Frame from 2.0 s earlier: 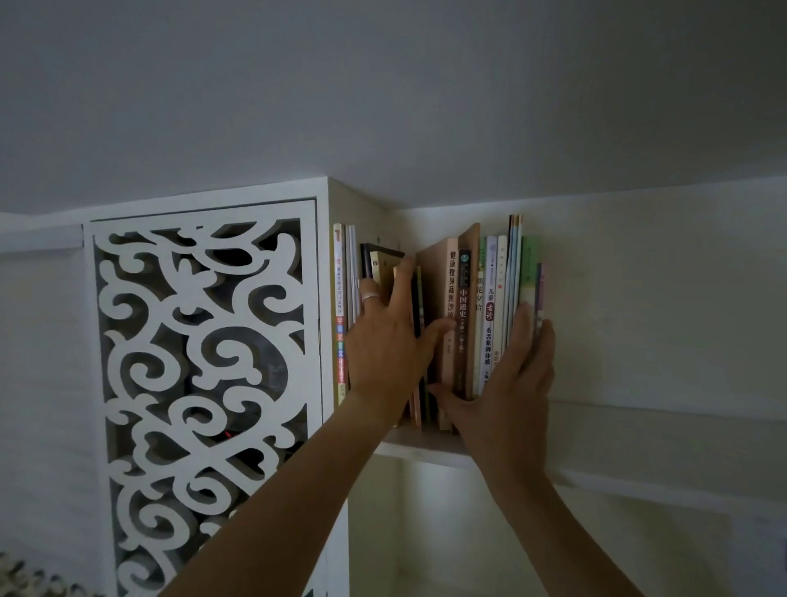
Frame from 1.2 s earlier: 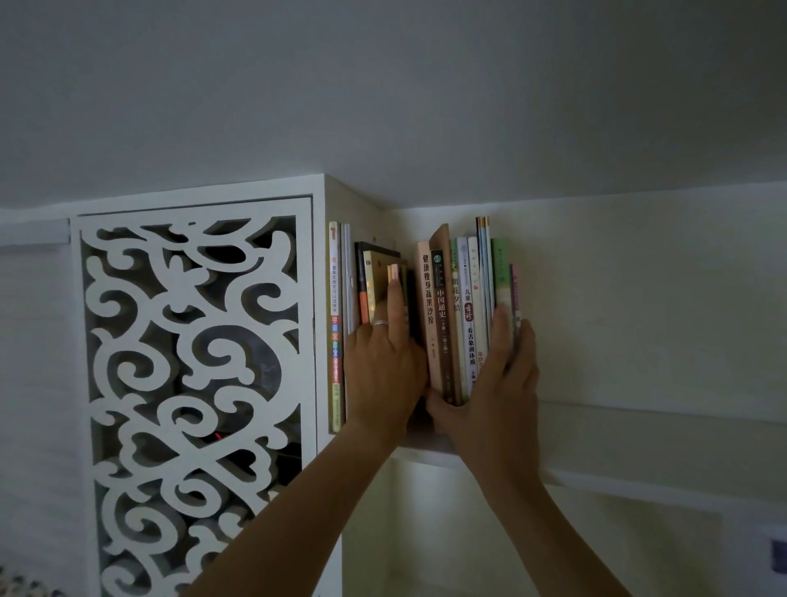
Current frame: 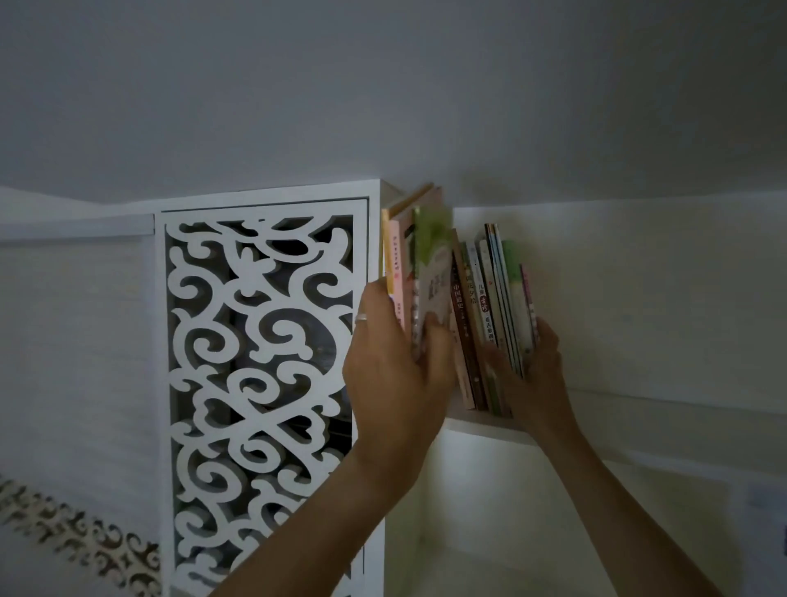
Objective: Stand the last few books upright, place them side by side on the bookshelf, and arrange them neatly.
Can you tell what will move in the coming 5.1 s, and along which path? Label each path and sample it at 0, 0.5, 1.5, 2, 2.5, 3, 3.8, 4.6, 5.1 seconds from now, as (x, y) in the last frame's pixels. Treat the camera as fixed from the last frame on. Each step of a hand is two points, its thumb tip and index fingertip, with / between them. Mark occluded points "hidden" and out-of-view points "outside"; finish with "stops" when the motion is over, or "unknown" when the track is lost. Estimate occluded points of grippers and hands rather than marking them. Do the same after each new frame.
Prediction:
bunch of small pink, orange and green books: (416, 271) (542, 296) (542, 332) (541, 329) (539, 316) (524, 311) (524, 310) (554, 305) (542, 306)
thin tan book: (470, 308) (470, 308) (470, 308) (470, 308) (470, 308) (470, 308) (454, 278) (486, 280) (463, 284)
bunch of tall thin magazines: (504, 295) (503, 322) (503, 322) (503, 322) (507, 308) (489, 305) (487, 305) (523, 300) (504, 305)
dark brown book with Chinese title: (466, 338) (466, 338) (466, 338) (466, 338) (471, 285) (457, 290) stops
left hand: (425, 315)/(409, 307) (548, 325)/(534, 308) (479, 322)/(445, 291) (474, 319)/(434, 286) (465, 318)/(436, 281) (445, 315)/(427, 282) (453, 320)/(447, 322) (473, 322)/(469, 320) (462, 326)/(450, 314)
right hand: (486, 339)/(521, 314) (579, 355)/(595, 327) (531, 389)/(530, 335) (540, 365)/(533, 348) (474, 395)/(563, 313) (458, 386)/(536, 317) (464, 385)/(536, 317) (473, 384)/(550, 311) (471, 369)/(532, 309)

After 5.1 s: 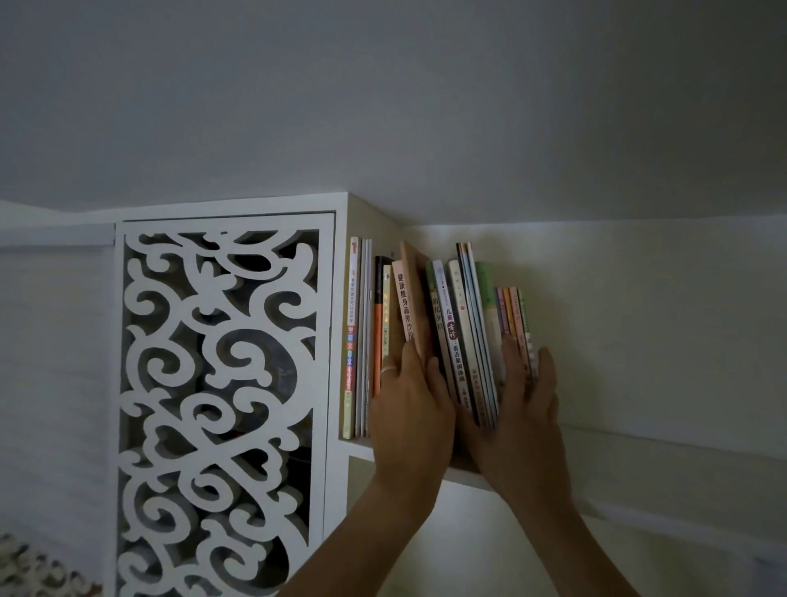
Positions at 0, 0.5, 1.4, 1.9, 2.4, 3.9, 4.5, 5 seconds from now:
bunch of small pink, orange and green books: (520, 335) (519, 340) (523, 373) stops
thin tan book: (416, 314) (420, 318) (333, 297) (342, 297) (378, 309) stops
bunch of tall thin magazines: (480, 332) (480, 332) (467, 302) stops
left hand: (431, 356)/(420, 342) (423, 378)/(404, 308) (338, 376)/(338, 331) (342, 385)/(350, 319) (369, 392)/(366, 321) (396, 359)/(373, 315) (386, 348)/(365, 308) (393, 352)/(366, 309)
right hand: (441, 404)/(510, 338) (442, 406)/(514, 346) (381, 362)/(462, 324) (393, 358)/(464, 324) (411, 350)/(470, 320) (429, 356)/(471, 322) (407, 369)/(466, 325) (400, 381)/(459, 327)

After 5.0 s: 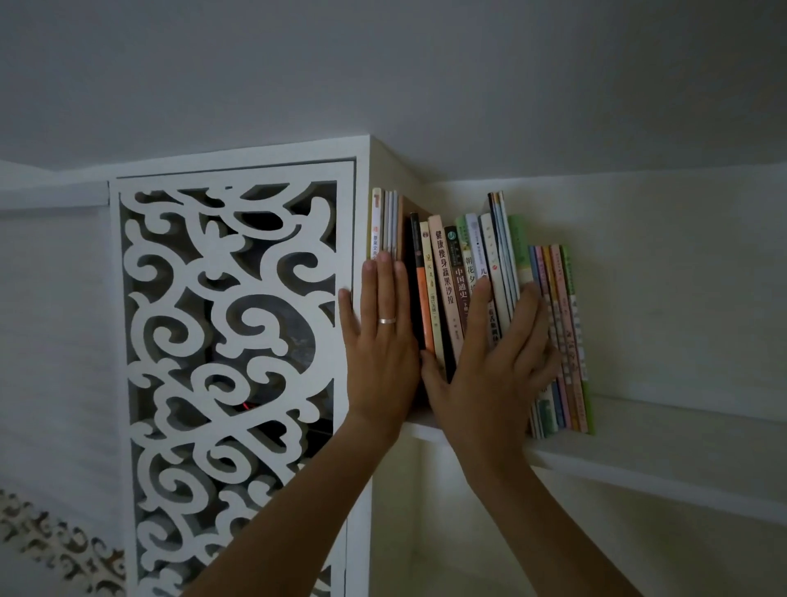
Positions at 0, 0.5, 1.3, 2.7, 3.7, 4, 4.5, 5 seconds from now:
bunch of small pink, orange and green books: (569, 337) (559, 281) (561, 305) (563, 305) (563, 303) (562, 300) (557, 304) (578, 347)
bunch of tall thin magazines: (507, 259) (507, 255) (515, 304) (513, 308) (519, 275) (520, 284) (436, 272) (409, 267)
left hand: (419, 317)/(390, 269) (415, 328)/(411, 310) (442, 337)/(417, 321) (522, 327)/(487, 316) (536, 334)/(510, 255) (525, 351)/(512, 257) (421, 388)/(414, 257) (373, 363)/(380, 246)
right hand: (429, 348)/(497, 287) (465, 359)/(516, 284) (489, 376)/(573, 287) (536, 328)/(558, 285) (528, 340)/(559, 305) (530, 339)/(561, 300) (530, 337)/(566, 285) (415, 305)/(506, 272)

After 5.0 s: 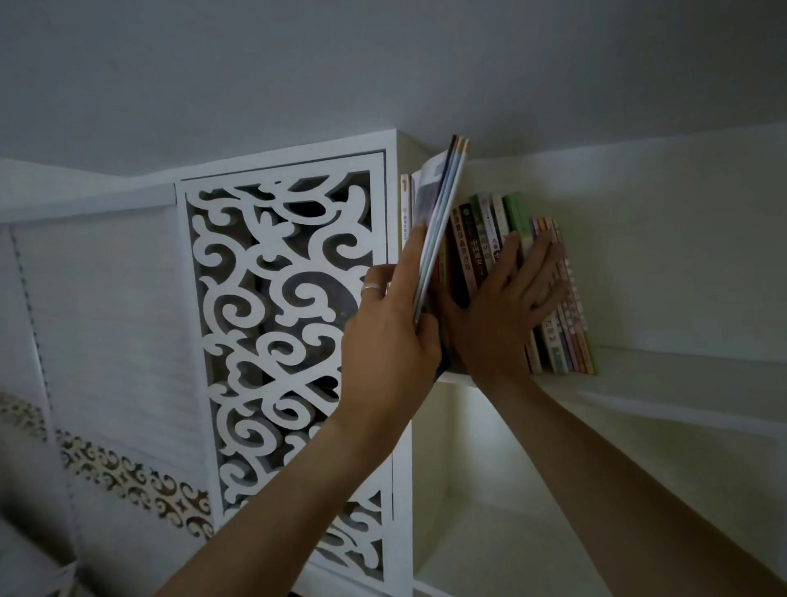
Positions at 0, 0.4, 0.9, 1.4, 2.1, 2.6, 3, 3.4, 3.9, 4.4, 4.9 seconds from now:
bunch of small pink, orange and green books: (572, 302) (572, 302) (572, 302) (572, 302) (572, 302) (572, 302) (572, 302) (572, 302) (584, 267) (582, 267) (595, 264)
bunch of tall thin magazines: (437, 240) (431, 237) (446, 240) (476, 241) (498, 227) (490, 243) (466, 242) (469, 243) (469, 226) (459, 216) (480, 241)
left hand: (412, 315)/(414, 224) (412, 311)/(410, 218) (426, 311)/(419, 218) (448, 305)/(440, 218) (450, 285)/(443, 210) (456, 294)/(442, 222) (467, 275)/(431, 236) (477, 273)/(441, 238) (485, 282)/(456, 245) (477, 277)/(444, 242) (516, 299)/(492, 257)
right hand: (442, 273)/(520, 241) (444, 269)/(522, 239) (461, 274)/(533, 234) (487, 269)/(564, 231) (502, 270)/(569, 232) (487, 264)/(567, 233) (487, 274)/(557, 232) (543, 275)/(585, 226) (540, 309)/(565, 280) (522, 339)/(591, 252) (536, 338)/(603, 255)

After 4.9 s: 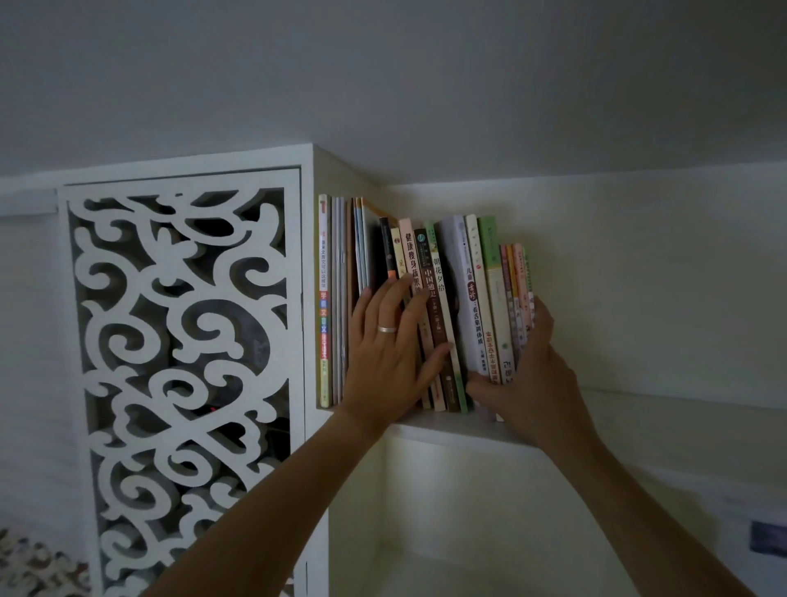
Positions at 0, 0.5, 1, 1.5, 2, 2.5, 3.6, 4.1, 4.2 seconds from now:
bunch of small pink, orange and green books: (520, 302) (516, 299) (518, 303) (515, 302) (530, 313) (622, 312) (515, 317) (500, 315) (501, 315)
dark brown book with Chinese title: (437, 314) (437, 314) (424, 305) (447, 336) (437, 362) (536, 346) (484, 316) stops
left hand: (442, 336)/(418, 289) (440, 262)/(419, 225) (440, 292)/(408, 265) (463, 328)/(443, 299) (451, 356)/(425, 303) (562, 345)/(512, 292) (437, 291)/(428, 273) (432, 279)/(409, 243) (435, 282)/(410, 241)
right hand: (463, 380)/(529, 291) (445, 378)/(512, 298) (472, 345)/(507, 312) (496, 328)/(499, 318) (489, 350)/(529, 302) (570, 351)/(591, 339) (472, 388)/(509, 344) (454, 382)/(496, 345) (453, 382)/(499, 339)

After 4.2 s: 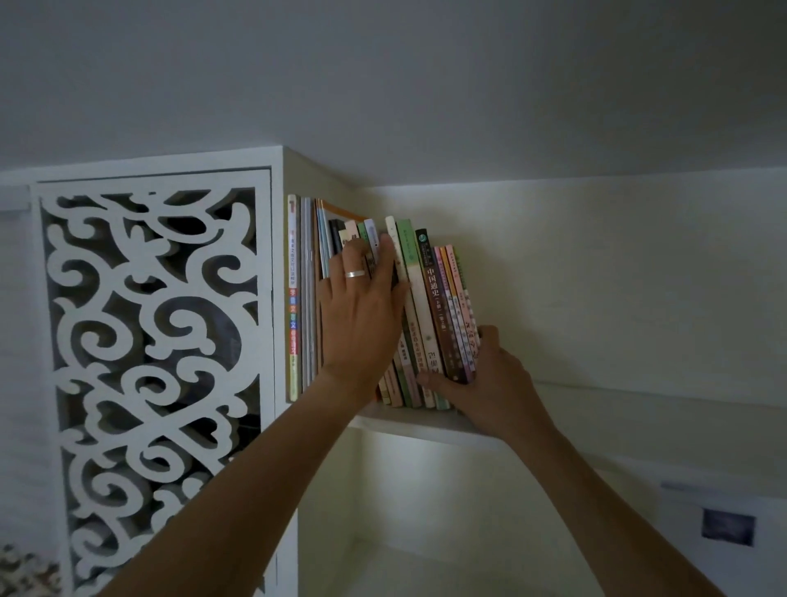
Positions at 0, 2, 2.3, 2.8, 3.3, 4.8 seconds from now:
bunch of small pink, orange and green books: (460, 310) (466, 305) (460, 315) (439, 310) (439, 296) (426, 297)
thin teal patterned book: hidden (512, 298) (475, 312) (458, 300) (463, 298) (448, 292)
left hand: (401, 279)/(377, 239) (463, 310)/(464, 289) (381, 324)/(357, 294) (389, 319)/(340, 281) (381, 322)/(351, 279) (386, 336)/(344, 284)
right hand: (417, 375)/(464, 335) (506, 351)/(519, 302) (453, 370)/(469, 317) (454, 335)/(452, 307) (438, 335)/(456, 310) (380, 398)/(453, 289)

